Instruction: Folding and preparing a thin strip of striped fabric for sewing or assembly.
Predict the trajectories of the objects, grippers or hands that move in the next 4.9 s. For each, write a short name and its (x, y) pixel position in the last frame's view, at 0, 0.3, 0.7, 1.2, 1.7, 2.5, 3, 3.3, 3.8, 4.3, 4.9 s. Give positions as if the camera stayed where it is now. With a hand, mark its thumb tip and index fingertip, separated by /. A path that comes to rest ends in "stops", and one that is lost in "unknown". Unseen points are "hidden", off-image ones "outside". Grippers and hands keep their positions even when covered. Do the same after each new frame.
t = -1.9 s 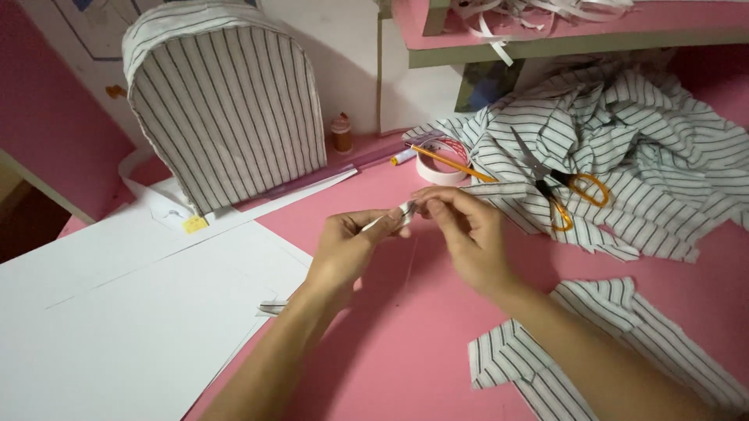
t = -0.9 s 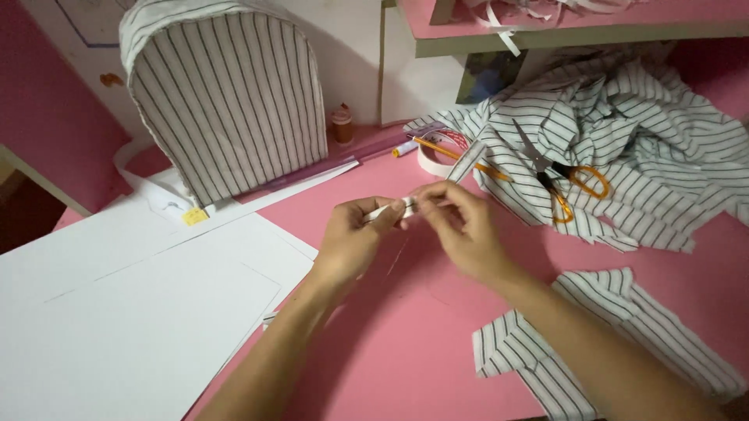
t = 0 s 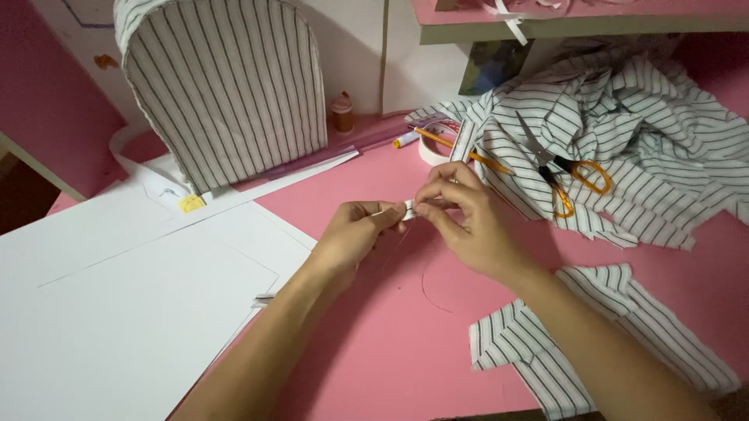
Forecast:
thin striped fabric strip: (410, 209) (405, 203) (384, 168) (409, 193) (414, 201) (319, 145) (306, 142) (350, 161) (426, 225) (425, 214) (402, 195)
sewing needle with thread: (414, 210) (408, 207) (415, 209) (425, 212) (427, 218) hidden hidden hidden (455, 180) (463, 179) (421, 200)
left hand: (400, 211)/(410, 223) (396, 203)/(407, 215) (366, 182)/(377, 195) (400, 195)/(408, 199) (400, 203)/(406, 213) (308, 158)/(318, 169) (290, 147)/(301, 157) (340, 165)/(348, 158) (419, 225)/(429, 218) (412, 219)/(419, 216) (396, 198)/(403, 190)
right hand: (419, 208)/(415, 207) (414, 203)/(411, 205) (499, 171)/(481, 135) (424, 212)/(415, 213) (419, 208)/(419, 212) (528, 136)/(524, 143) (542, 133)/(539, 136) (516, 148)/(516, 142) (459, 172)/(455, 171) (463, 171)/(467, 178) (434, 202)/(427, 202)

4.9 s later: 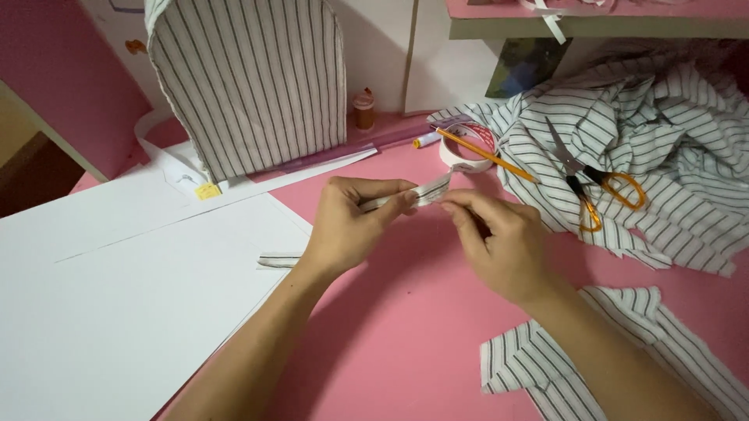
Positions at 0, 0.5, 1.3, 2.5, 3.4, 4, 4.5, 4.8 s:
thin striped fabric strip: (419, 194) (422, 194) (422, 198) (420, 233) (429, 202) (431, 198) (391, 172) (384, 164)
orange-handled scissors: (582, 177) (582, 177) (582, 177) (582, 177) (582, 177) (582, 177) (587, 191) (584, 192)
sewing needle with thread: (439, 201) (438, 202) (434, 204) hidden (444, 199) (437, 209) (423, 186) (416, 173)
left hand: (412, 198)/(420, 190) (412, 199)/(420, 189) (419, 200)/(434, 195) (414, 230)/(436, 220) (419, 201)/(432, 197) (427, 197)/(438, 193) (391, 177)/(385, 173) (385, 170)/(393, 165)
right hand: (452, 204)/(444, 203) (451, 203)/(445, 205) (449, 207)/(442, 213) (439, 234)/(435, 238) (455, 199)/(445, 196) (424, 209)/(425, 201) (604, 219)/(599, 179) (580, 212)/(581, 203)

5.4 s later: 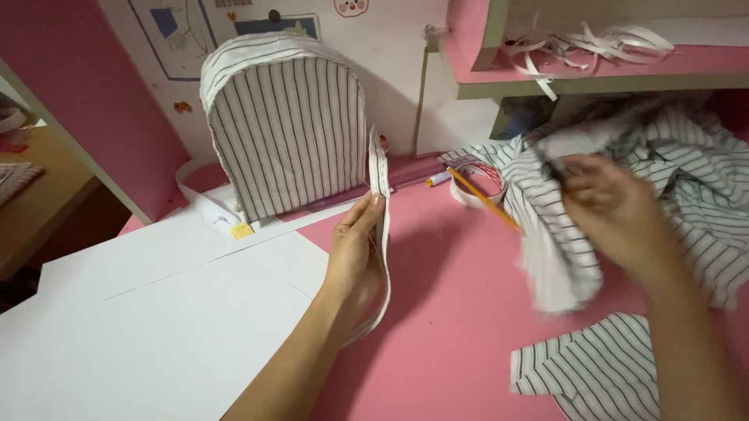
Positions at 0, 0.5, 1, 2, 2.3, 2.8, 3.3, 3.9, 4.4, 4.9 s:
thin striped fabric strip: (384, 205) (411, 220) (412, 218) (419, 222) (407, 220) (436, 231) (460, 229) (419, 215) (411, 207) (452, 242)
orange-handled scissors: (559, 173) (489, 241) (456, 233) (472, 219) (523, 191) (538, 203) (564, 223) stops
large crumpled striped fabric: (638, 175) (634, 191) stops
sewing needle with thread: hidden hidden hidden hidden hidden (451, 245) (448, 238) (438, 236) (471, 223) (454, 246)
left hand: (381, 202)/(377, 189) (391, 205)/(390, 205) (394, 204)/(394, 200) (405, 210)/(406, 206) (403, 211)/(407, 197) (438, 233)/(443, 219) (426, 245)/(459, 211) (417, 221)/(383, 172) (403, 216)/(377, 180) (444, 250)/(434, 211)
right hand: (556, 201)/(561, 167) (507, 265)/(477, 224) (471, 259)/(448, 218) (478, 235)/(468, 206) (526, 213)/(530, 177) (498, 220)/(499, 205) (473, 246)/(457, 241) (451, 253)/(451, 253) (481, 226)/(475, 218) (455, 245)/(453, 243)

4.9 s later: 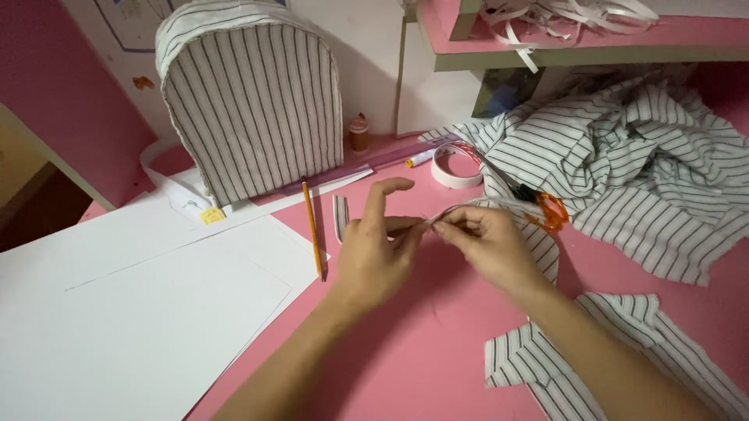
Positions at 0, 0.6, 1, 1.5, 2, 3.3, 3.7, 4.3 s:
thin striped fabric strip: (429, 222) (388, 195) (397, 209) (404, 204) (419, 217) (425, 219) (430, 222) (416, 201)
sewing needle with thread: (432, 227) (451, 187) (452, 224) (450, 221) (447, 222) (443, 226) (439, 225) (426, 212)
left hand: (420, 230)/(410, 190) (379, 203)/(366, 198) (412, 223)/(404, 194) (401, 206)/(406, 201) (419, 225)/(424, 211) (430, 229)/(433, 221) (427, 230)/(433, 222) (401, 207)/(408, 210)
right hand: (433, 225)/(431, 223) (463, 199)/(461, 202) (525, 171)/(518, 172) (481, 202)/(460, 184) (450, 229)/(446, 252) (452, 230)/(446, 252) (446, 229)/(438, 250) (436, 220)/(428, 222)

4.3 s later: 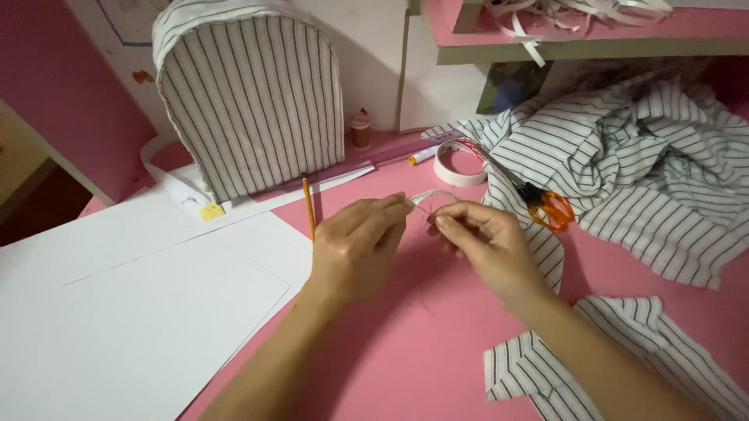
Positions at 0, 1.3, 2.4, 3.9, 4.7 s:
thin striped fabric strip: (415, 201) (424, 242) (371, 284) (399, 215) (406, 217)
left hand: (400, 207)/(407, 210) (431, 252)/(440, 244) (361, 284)/(376, 278) (412, 234)/(408, 205) (415, 228)/(416, 200)
right hand: (437, 220)/(428, 223) (540, 162)/(540, 170) (597, 160)/(593, 161) (543, 186)/(564, 153) (444, 230)/(438, 226)

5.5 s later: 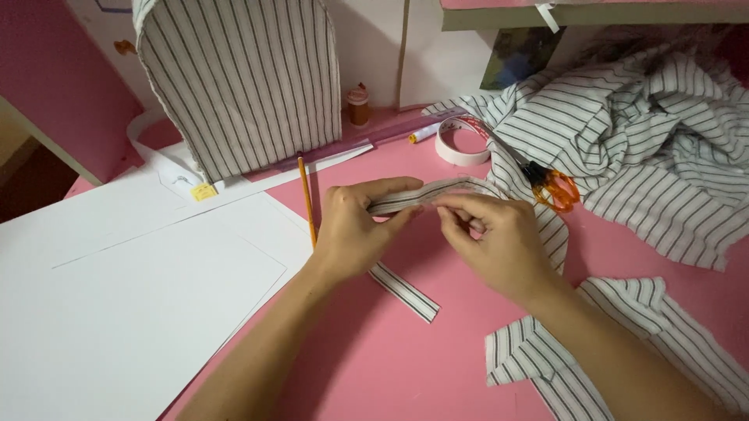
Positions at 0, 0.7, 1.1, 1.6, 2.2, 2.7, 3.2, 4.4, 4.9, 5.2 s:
thin striped fabric strip: (407, 199) (412, 208) (414, 211) (397, 188) (428, 196) (437, 199) (406, 179) (431, 217) (432, 211) (438, 211)
sewing needle with thread: (431, 203) (433, 205) (434, 205) (427, 196) (437, 205) (442, 212) (443, 191) (437, 208) (437, 206) (443, 199)
left hand: (412, 209)/(421, 182) (422, 212)/(434, 194) (426, 212)/(441, 197) (407, 196)/(413, 173) (415, 207)/(431, 197) (418, 204)/(431, 208) (376, 182)/(392, 183) (423, 215)/(436, 213) (422, 213)/(431, 206) (422, 221)/(438, 212)
right hand: (444, 210)/(435, 207) (448, 211)/(436, 208) (445, 209)/(437, 213) (436, 205)/(422, 198) (446, 204)/(441, 220) (448, 209)/(446, 217) (449, 198)/(447, 205) (442, 206)/(429, 213) (447, 204)/(437, 204) (460, 182)/(457, 184)

